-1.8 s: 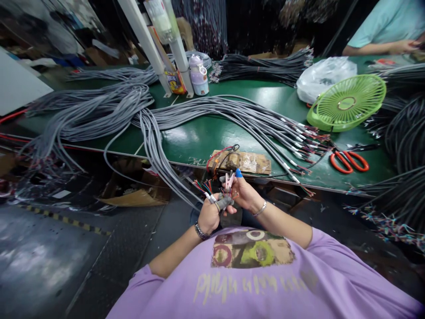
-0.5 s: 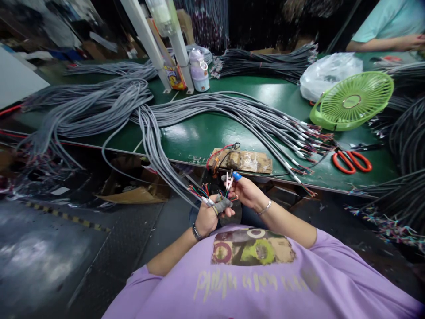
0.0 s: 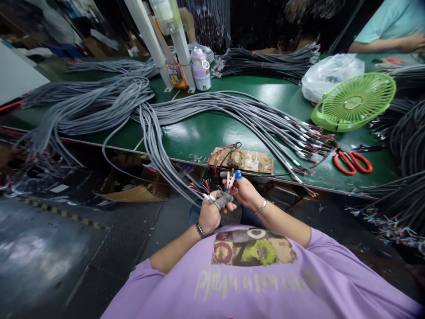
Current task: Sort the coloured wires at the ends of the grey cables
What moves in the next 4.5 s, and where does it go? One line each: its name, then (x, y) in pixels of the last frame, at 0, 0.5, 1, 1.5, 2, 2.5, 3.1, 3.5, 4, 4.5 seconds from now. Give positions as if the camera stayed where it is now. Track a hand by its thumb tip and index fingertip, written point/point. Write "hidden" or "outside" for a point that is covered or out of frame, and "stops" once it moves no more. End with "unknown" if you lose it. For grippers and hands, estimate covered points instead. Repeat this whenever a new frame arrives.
left hand: (229, 194)/(230, 199) (230, 196)/(229, 201) (228, 194)/(228, 199) (229, 193)/(228, 199) (232, 204)/(230, 209) (227, 198)/(227, 203) (223, 198)/(224, 201) (227, 195)/(228, 200) (231, 193)/(230, 199) (225, 196)/(224, 201)
right hand: (237, 169)/(225, 180) (238, 167)/(226, 178) (237, 173)/(229, 180) (236, 167)/(227, 177) (229, 199)/(230, 200) (230, 194)/(228, 196) (230, 193)/(232, 196) (232, 178)/(230, 185) (235, 168)/(224, 177) (232, 173)/(226, 179)

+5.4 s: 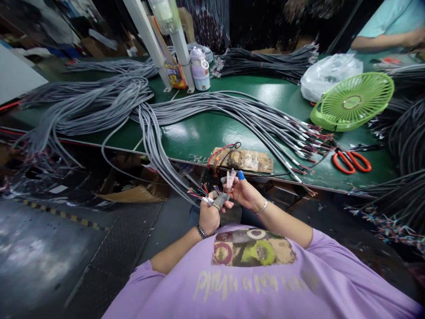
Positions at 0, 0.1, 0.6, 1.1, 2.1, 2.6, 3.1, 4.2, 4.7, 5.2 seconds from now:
left hand: (226, 194)/(225, 199) (225, 196)/(225, 200) (232, 203)/(231, 207) (228, 198)/(226, 204) (230, 194)/(230, 201) (227, 198)/(227, 203) (229, 194)/(230, 200) (233, 204)/(232, 209) (224, 198)/(225, 201) (226, 200)/(227, 203)
right hand: (238, 170)/(227, 182) (238, 178)/(228, 189) (227, 195)/(229, 197) (228, 196)/(228, 195) (234, 167)/(225, 177) (236, 178)/(227, 187) (237, 171)/(230, 182) (228, 198)/(227, 198) (234, 192)/(233, 190) (238, 183)/(238, 188)

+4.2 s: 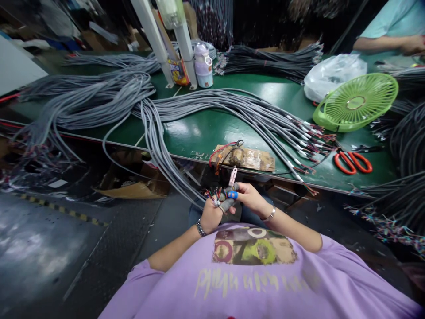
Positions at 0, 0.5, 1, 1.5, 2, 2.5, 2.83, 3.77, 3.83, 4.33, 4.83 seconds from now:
left hand: (234, 201)/(234, 206) (226, 195)/(226, 199) (227, 197)/(228, 200) (232, 188)/(231, 193) (232, 191)/(232, 196) (233, 192)/(233, 199) (232, 192)/(232, 199) (229, 188)/(229, 194) (229, 189)/(229, 195) (223, 192)/(225, 195) unknown
right hand: (230, 195)/(229, 195) (235, 189)/(235, 188) (239, 180)/(239, 186) (238, 170)/(234, 180) (237, 164)/(227, 174) (239, 164)/(225, 173) (240, 165)/(226, 175) (234, 168)/(230, 174) (235, 168)/(230, 175) (242, 172)/(236, 180) (229, 208)/(226, 203)

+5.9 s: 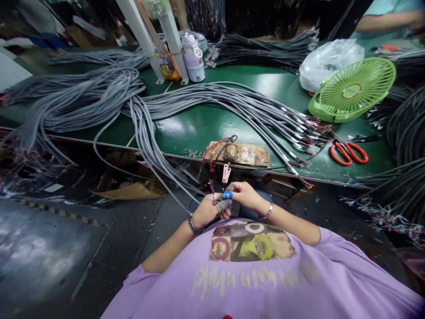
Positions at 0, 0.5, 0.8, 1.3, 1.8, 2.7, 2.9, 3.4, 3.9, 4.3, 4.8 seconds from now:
left hand: (233, 202)/(229, 207) (224, 195)/(224, 197) (229, 200)/(226, 204) (228, 198)/(221, 200) (229, 200)/(225, 203) (224, 195)/(222, 199) (223, 194)/(222, 198) (224, 195)/(223, 201) (223, 195)/(220, 200) (227, 191)/(226, 196) (229, 193)/(225, 199)
right hand: (223, 196)/(228, 197) (225, 194)/(229, 195) (223, 192)/(227, 193) (223, 192)/(228, 194) (222, 195)/(225, 195) (219, 191)/(223, 191) (221, 190)/(225, 192) (220, 192)/(223, 193) (232, 170)/(225, 178) (231, 166)/(223, 177) (231, 162)/(221, 173)

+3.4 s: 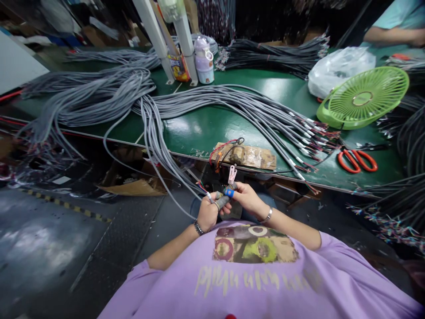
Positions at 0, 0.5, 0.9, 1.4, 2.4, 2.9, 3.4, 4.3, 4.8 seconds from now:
right hand: (225, 192)/(228, 194) (238, 172)/(231, 180) (237, 168)/(229, 178) (238, 164)/(227, 174) (237, 162)/(228, 171) (236, 165)/(227, 173) stops

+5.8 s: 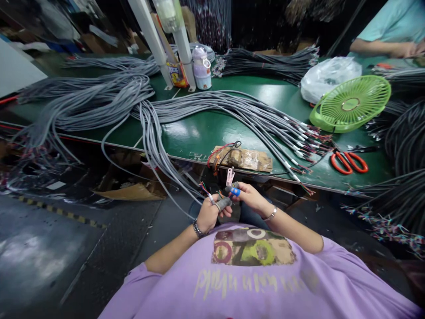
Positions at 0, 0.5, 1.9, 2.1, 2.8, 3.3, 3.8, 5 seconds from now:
left hand: (231, 199)/(229, 205) (233, 200)/(231, 207) (222, 195)/(223, 200) (227, 194)/(227, 200) (229, 193)/(228, 199) (225, 193)/(226, 197) (227, 192)/(228, 197) (231, 199)/(230, 204)
right hand: (230, 193)/(229, 194) (225, 196)/(228, 196) (238, 175)/(232, 185) (232, 174)/(227, 183) (236, 166)/(226, 178) (235, 170)/(229, 179) (235, 165)/(227, 174) (229, 196)/(231, 196)

